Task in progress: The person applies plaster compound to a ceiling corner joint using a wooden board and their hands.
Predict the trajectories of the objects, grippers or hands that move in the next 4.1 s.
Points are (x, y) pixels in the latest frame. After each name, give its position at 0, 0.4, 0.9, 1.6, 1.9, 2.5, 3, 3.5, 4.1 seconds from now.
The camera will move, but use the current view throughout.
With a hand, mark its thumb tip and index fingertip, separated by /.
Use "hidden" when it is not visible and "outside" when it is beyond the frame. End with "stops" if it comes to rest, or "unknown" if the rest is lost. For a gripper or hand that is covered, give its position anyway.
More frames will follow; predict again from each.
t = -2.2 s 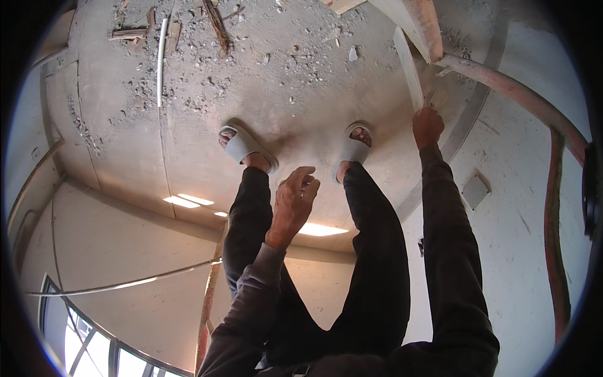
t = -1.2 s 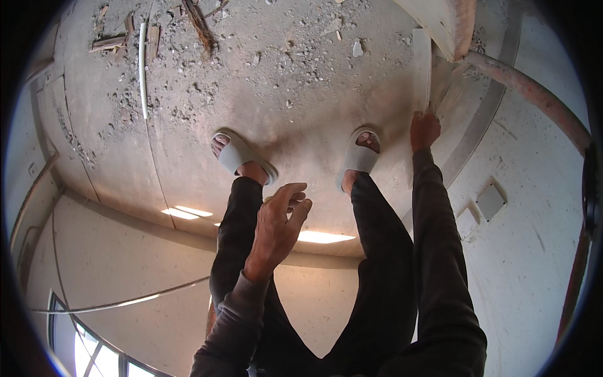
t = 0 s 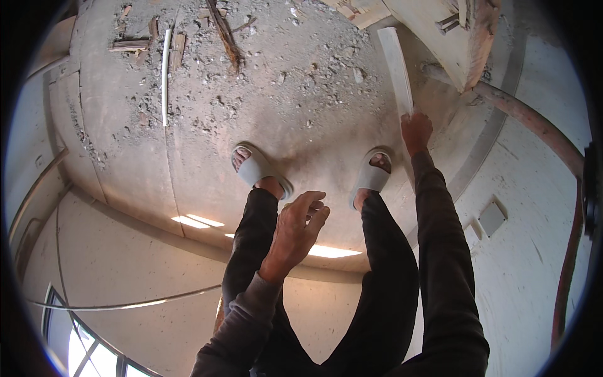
flat white wooden board: (406, 107) (375, 97) (432, 124) (423, 120) (427, 129) (426, 125) (427, 122) (428, 125) (409, 118)
right hand: (407, 115)/(411, 114) (378, 108)/(377, 95) (430, 132)/(434, 131) (421, 134)/(426, 126) (425, 137)/(430, 132) (423, 136)/(429, 132) (423, 132)/(426, 129) (426, 135)/(431, 130) (408, 129)/(412, 128)

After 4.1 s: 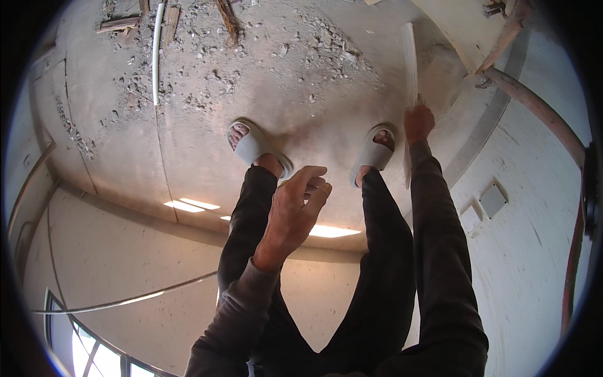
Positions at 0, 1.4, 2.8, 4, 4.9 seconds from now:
flat white wooden board: (412, 97) (343, 46) (271, 16) outside (299, 92)
long dark splintered wood stick: (227, 15) (227, 15) (227, 15) outside outside
short flat brown wood scrap: (171, 25) (171, 25) (171, 25) (136, 15) hidden
left hand: (328, 186)/(324, 172) (278, 161)/(274, 152) (234, 145)/(233, 136) (196, 141)/(200, 133) (224, 154)/(225, 145)
right hand: (410, 108)/(414, 107) (348, 59)/(351, 41) (278, 22)/(282, 1) outside (307, 92)/(299, 80)

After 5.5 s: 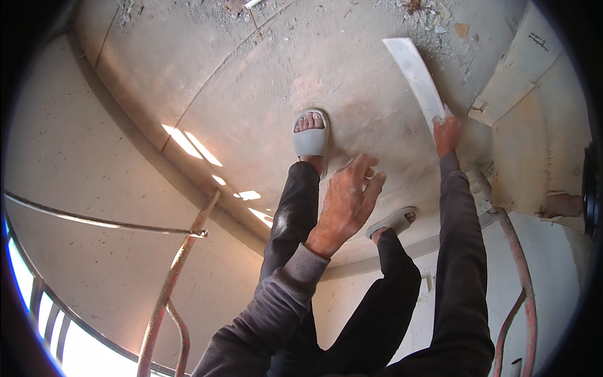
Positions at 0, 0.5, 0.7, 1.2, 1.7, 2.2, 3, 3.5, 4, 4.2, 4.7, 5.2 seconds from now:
flat white wooden board: (434, 112) (398, 85) (335, 80) (420, 48) (386, 58) (360, 41) (277, 28) (402, 1) (236, 24) (222, 30) outside (331, 16)
white plastic pipe: (254, 3) (254, 3) (254, 3) (254, 3) (254, 3) (254, 3) outside hidden outside outside outside hidden
long dark splintered wood stick: (415, 5) (415, 5) (415, 5) (415, 5) (415, 5) (415, 5) (415, 5) outside outside outside outside outside
left hand: (381, 178)/(375, 165) (370, 161)/(365, 147) (346, 137)/(341, 120) (322, 121)/(315, 101) (320, 106)/(313, 92) (315, 138)/(304, 119) (266, 117)/(262, 103) (271, 96)/(266, 85) (281, 115)/(276, 108) (268, 113)/(265, 103) (270, 100)/(266, 94) (284, 96)/(280, 90)
right hand: (434, 120)/(441, 106) (404, 97)/(409, 81) (342, 81)/(339, 70) (425, 44)/(435, 46) (398, 68)/(401, 50) (372, 51)/(376, 36) (284, 30)/(294, 22) outside (244, 25)/(243, 20) (227, 29)/(230, 21) outside (341, 18)/(342, 7)

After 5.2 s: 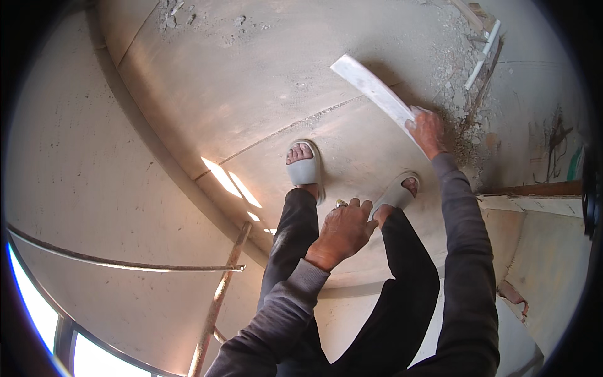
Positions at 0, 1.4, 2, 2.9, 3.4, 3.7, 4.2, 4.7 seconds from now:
flat white wooden board: (400, 114) (406, 118) (401, 107) (445, 132) (437, 142) (440, 121) (340, 44) (189, 62)
left hand: (374, 224)/(367, 209) (386, 217)/(378, 202) (379, 217)/(371, 203) (336, 200)/(330, 187) (297, 189)/(289, 171) (306, 208)/(290, 170) (292, 164)/(285, 153) (256, 162)/(253, 152)
right hand: (408, 121)/(411, 108) (413, 120)/(413, 101) (409, 108)/(411, 90) (465, 143)/(468, 126) (444, 152)/(455, 152) (447, 131)/(459, 131) (352, 44)/(355, 33) (194, 60)/(195, 56)

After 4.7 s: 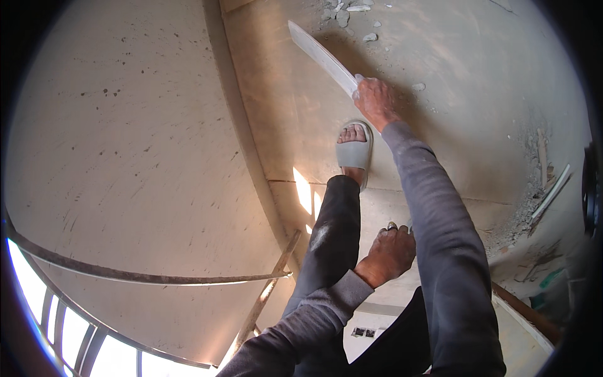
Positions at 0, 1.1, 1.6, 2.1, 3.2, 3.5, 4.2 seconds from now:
flat white wooden board: (351, 87) (517, 154) (372, 59) (370, 44) (379, 80) (424, 72) (443, 68)
left hand: (411, 254)/(406, 241) (418, 250)/(411, 237) (420, 238)/(415, 225) (419, 227)/(416, 208) (424, 226)/(418, 213) (423, 223)/(417, 210) (442, 172)/(419, 116)
right hand: (360, 90)/(361, 85) (521, 155)/(528, 161) (380, 63)/(384, 55) (374, 36)/(383, 35) (384, 83)/(390, 72) (432, 80)/(445, 82) (452, 90)/(457, 84)

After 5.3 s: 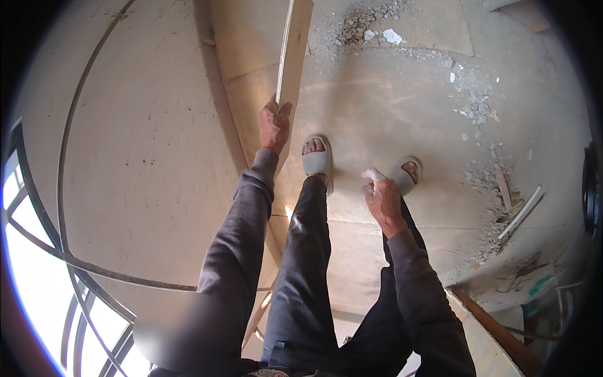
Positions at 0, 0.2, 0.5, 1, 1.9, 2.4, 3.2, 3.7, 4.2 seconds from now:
flat white wooden board: (289, 80) (287, 60) (293, 50) (371, 65) (289, 92) (373, 88) (423, 108) (330, 45) (369, 25)
white plaster shard: (392, 37) (392, 37) (392, 37) (403, 38) (490, 118) stops
left hand: (290, 106)/(284, 96) (289, 77)/(285, 72) (294, 64)/(291, 52) (367, 84)/(367, 68) (294, 99)/(291, 97) (370, 115)/(368, 93) (406, 126)/(410, 106) (322, 51)/(315, 39) (369, 42)/(365, 34)
right hand: (369, 186)/(366, 175) (372, 167)/(369, 155) (377, 166)/(374, 151) (387, 168)/(385, 155) (405, 168)/(401, 160) (397, 162)/(394, 155) (405, 164)/(402, 156) (418, 159)/(414, 150) (428, 158)/(423, 147)

